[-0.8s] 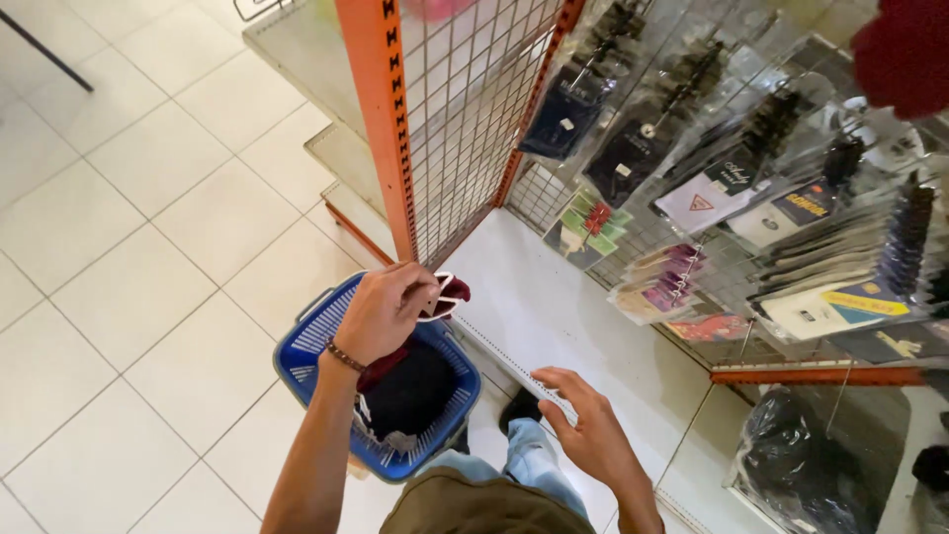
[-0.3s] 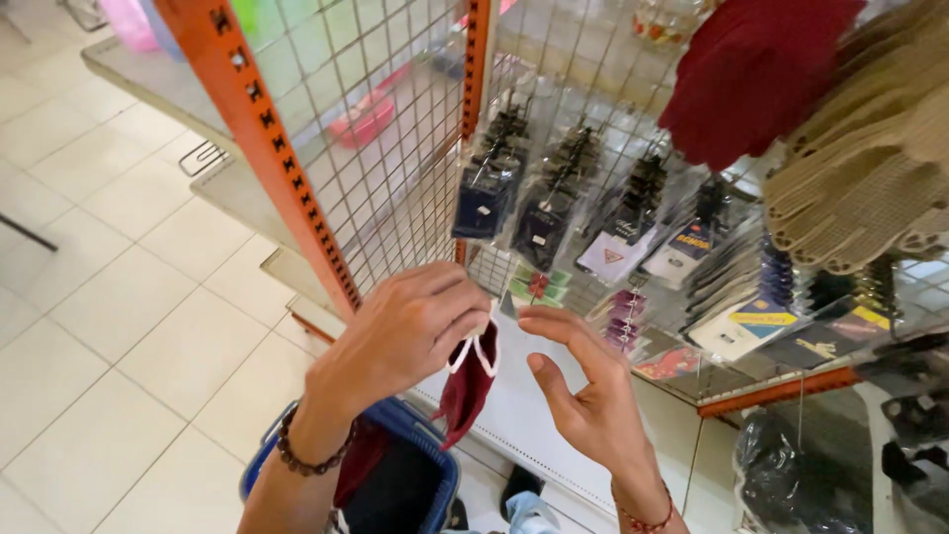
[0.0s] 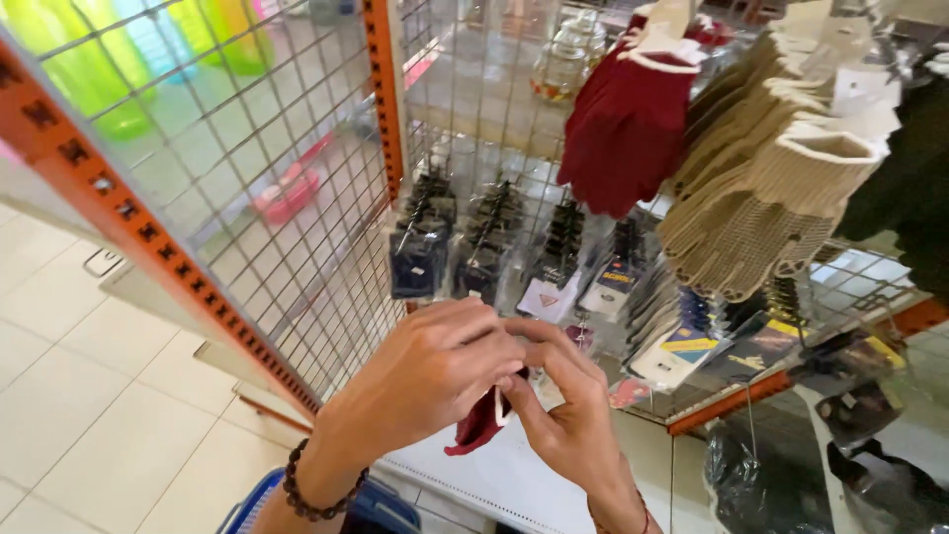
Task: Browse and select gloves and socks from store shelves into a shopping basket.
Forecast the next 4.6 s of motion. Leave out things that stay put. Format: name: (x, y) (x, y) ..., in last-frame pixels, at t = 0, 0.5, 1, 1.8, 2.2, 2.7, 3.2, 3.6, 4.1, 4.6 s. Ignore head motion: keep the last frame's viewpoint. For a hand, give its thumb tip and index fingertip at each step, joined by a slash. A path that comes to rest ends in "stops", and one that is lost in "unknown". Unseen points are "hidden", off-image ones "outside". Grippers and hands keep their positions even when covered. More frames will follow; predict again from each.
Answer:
maroon gloves with white cuffs: (482, 418) (605, 346) (622, 309) (644, 216) (629, 164) (633, 146) (621, 134) (629, 128) (628, 132) hidden
left hand: (508, 380)/(507, 361) (644, 276)/(643, 259) (670, 218)/(687, 204) (711, 61)/(707, 50) outside outside outside outside (479, 315)/(480, 303) outside
right hand: (503, 376)/(508, 351) (650, 286)/(639, 276) (675, 234)/(677, 222) (690, 117)/(687, 109) (684, 57)/(683, 49) (681, 63)/(717, 26) (671, 43)/(692, 28) (667, 81)/(703, 41) (611, 237)/(664, 194) (484, 509)/(469, 484)

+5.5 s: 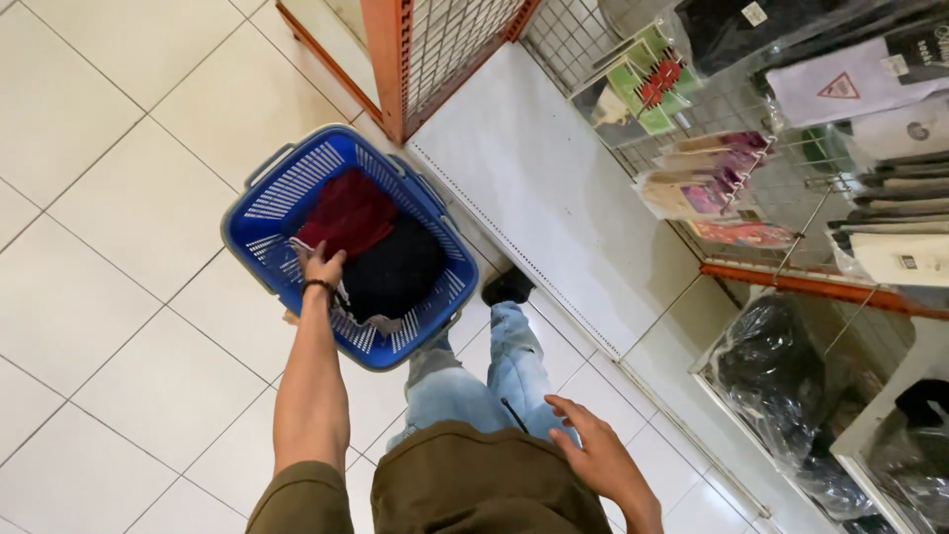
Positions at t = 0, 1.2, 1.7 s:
maroon gloves with white cuffs: (348, 217) (396, 241) (397, 231)
left hand: (345, 249)/(323, 237) (402, 305)/(404, 297) (415, 259)/(407, 261)

